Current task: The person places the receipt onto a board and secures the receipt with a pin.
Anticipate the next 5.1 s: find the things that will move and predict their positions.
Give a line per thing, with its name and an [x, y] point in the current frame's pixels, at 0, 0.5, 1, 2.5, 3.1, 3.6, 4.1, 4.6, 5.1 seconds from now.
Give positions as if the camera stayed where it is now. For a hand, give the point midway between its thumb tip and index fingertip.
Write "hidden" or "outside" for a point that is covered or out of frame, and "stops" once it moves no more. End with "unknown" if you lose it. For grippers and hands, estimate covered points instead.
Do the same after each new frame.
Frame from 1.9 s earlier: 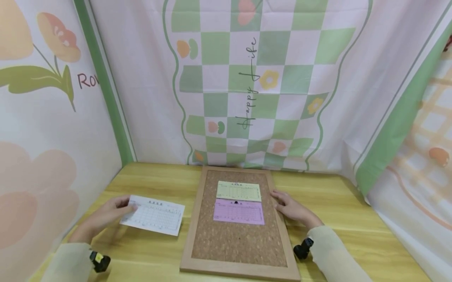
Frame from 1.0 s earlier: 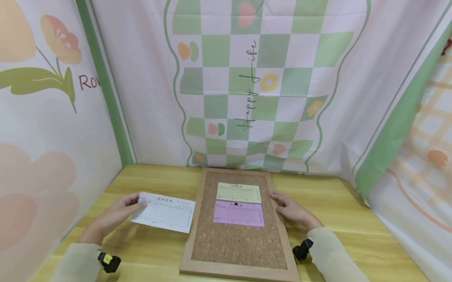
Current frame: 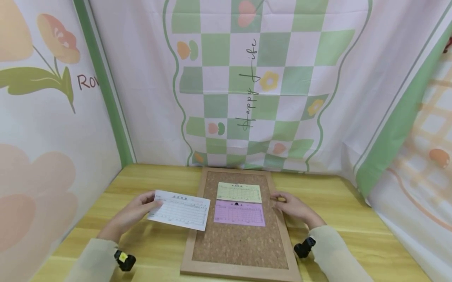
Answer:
white paper receipt: [179, 210] [187, 209] [193, 209] [215, 214] [220, 214] [222, 214] [225, 216] [233, 221] [235, 223]
left hand: [171, 196] [177, 195] [185, 196] [208, 201] [212, 203] [214, 203] [218, 206] [221, 216] [221, 218]
right hand: [282, 199] [281, 199] [280, 199] [260, 207] [255, 213] [256, 217] [255, 215] [264, 222] [267, 225]

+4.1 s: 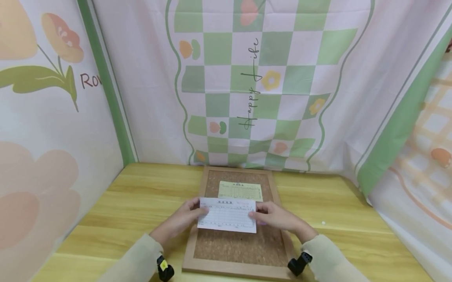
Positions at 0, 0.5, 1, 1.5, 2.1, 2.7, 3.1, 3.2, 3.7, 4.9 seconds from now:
white paper receipt: [227, 215] [234, 220] [237, 222] [240, 228] [241, 236] [241, 240] stops
left hand: [219, 204] [222, 215] [222, 217] [223, 223] [224, 232] [223, 234] [224, 234] [224, 234] [225, 229] [227, 238]
right hand: [256, 214] [265, 221] [268, 223] [272, 229] [276, 237] [277, 240] stops

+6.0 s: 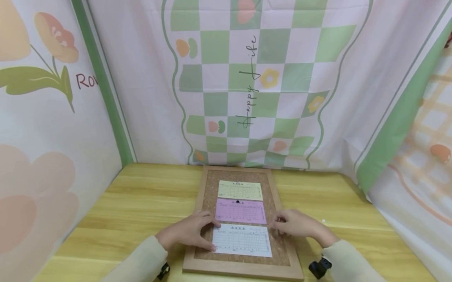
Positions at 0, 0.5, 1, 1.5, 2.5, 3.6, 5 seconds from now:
small white pin: [323, 220] [323, 220] [323, 220] [323, 220] [324, 221] [323, 223] [310, 218]
right hand: [281, 227] [293, 220] [310, 218] [327, 214] [332, 220] [331, 220] [321, 217]

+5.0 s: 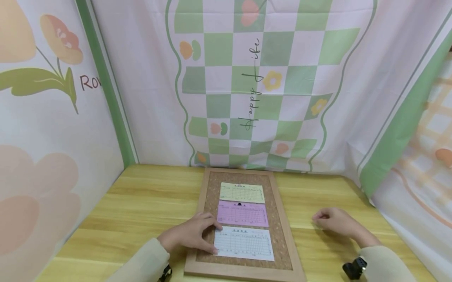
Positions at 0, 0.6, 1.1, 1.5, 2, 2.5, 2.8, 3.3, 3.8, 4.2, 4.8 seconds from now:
small white pin: [312, 221] [301, 220] [292, 220] [286, 219] [273, 220] [263, 222] [259, 224] [251, 226] [245, 226] [241, 227] [239, 228]
right hand: [323, 221] [311, 220] [302, 220] [295, 219] [281, 220] [273, 221] [268, 223] [261, 226] [254, 227] [250, 226] [249, 227]

